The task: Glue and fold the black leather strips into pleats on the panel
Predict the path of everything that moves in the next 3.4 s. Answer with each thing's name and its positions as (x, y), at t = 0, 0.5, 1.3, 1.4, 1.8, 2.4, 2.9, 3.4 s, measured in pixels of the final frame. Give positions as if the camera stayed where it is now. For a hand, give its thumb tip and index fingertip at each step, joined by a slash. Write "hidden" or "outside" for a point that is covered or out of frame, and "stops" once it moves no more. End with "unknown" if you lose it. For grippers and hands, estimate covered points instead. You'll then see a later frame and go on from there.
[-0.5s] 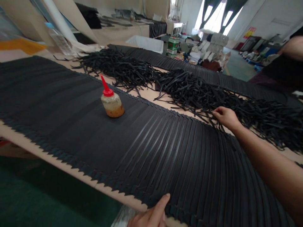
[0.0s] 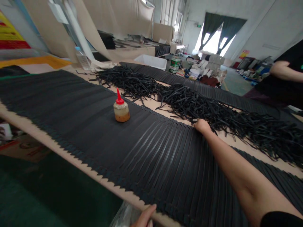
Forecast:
thin black leather strip: (195, 122) (224, 148) (217, 194) (201, 188) (179, 180) (169, 174) (169, 171) (174, 159)
right hand: (193, 123)/(196, 124) (229, 161)/(232, 163) outside/(219, 225) outside (175, 203)/(176, 205) (168, 182)/(170, 183) (168, 179)/(170, 180) (178, 151)/(180, 151)

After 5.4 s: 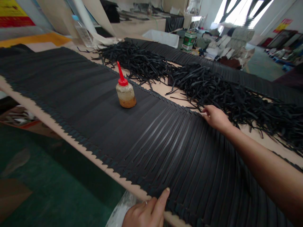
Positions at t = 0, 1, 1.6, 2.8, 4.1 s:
thin black leather strip: hidden (204, 221) (173, 195) (179, 157) (179, 146)
right hand: (203, 116)/(203, 115) outside (174, 195)/(175, 197) (181, 153)/(184, 153) (191, 121)/(194, 121)

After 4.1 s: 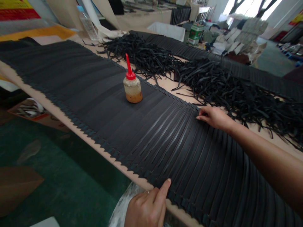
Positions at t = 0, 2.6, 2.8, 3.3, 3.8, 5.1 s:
thin black leather strip: hidden (227, 188) (205, 193) (173, 183) (170, 169) (181, 139)
left hand: (158, 198)/(169, 181) (211, 220)/(207, 224) outside (165, 200)/(167, 207) (155, 204)/(163, 188) (154, 194)/(164, 178)
right hand: (197, 118)/(200, 118) outside/(212, 225) outside/(196, 225) (175, 185)/(177, 187) (173, 168)/(174, 169) (188, 127)/(190, 128)

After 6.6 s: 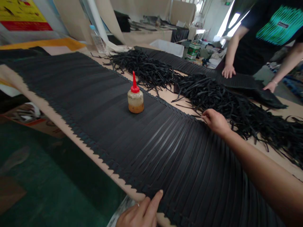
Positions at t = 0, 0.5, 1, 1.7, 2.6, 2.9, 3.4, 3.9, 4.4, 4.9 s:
thin black leather strip: hidden (244, 139) (231, 170) (180, 207) (164, 174) (170, 166) (177, 151) (177, 146) stops
right hand: (203, 117)/(203, 118) (249, 143)/(244, 140) (227, 198)/(226, 200) (179, 216)/(178, 219) (163, 177)/(165, 178) (171, 166)/(173, 166) (184, 139)/(187, 140) (186, 133)/(188, 133) (190, 123)/(192, 124) (191, 120)/(192, 121)

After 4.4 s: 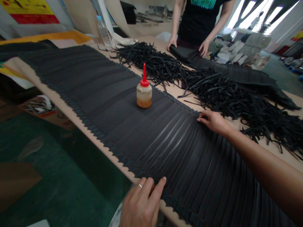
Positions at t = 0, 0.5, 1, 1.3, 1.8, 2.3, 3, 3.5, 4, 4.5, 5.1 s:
thin black leather strip: hidden hidden hidden hidden (257, 144) (232, 133) (176, 196) (166, 166) (167, 161) (171, 156) (179, 144)
left hand: (155, 192)/(165, 179) (153, 193)/(164, 179) (152, 193)/(164, 179) (152, 197)/(158, 183) outside/(184, 219) (185, 221)/(186, 211) (170, 204)/(171, 209) (147, 199)/(153, 195) (151, 189)/(158, 173) (152, 189)/(159, 173) (149, 189)/(159, 174)
right hand: (198, 119)/(200, 121) (199, 117)/(200, 118) (199, 115)/(200, 115) (255, 123)/(253, 122) (260, 151)/(263, 155) (234, 143)/(228, 141) (176, 199)/(176, 200) (169, 165)/(168, 166) (170, 161)/(170, 161) (174, 157)/(174, 156) (185, 136)/(187, 136)

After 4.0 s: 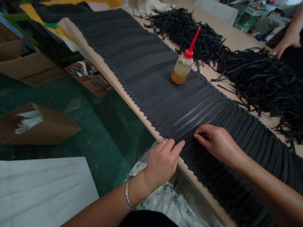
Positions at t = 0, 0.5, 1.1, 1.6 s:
thin black leather strip: (194, 134) (198, 131) (207, 123) (207, 121)
right hand: (196, 135)/(195, 136) (201, 132)/(200, 133) (214, 118)/(215, 119) (222, 109)/(224, 111)

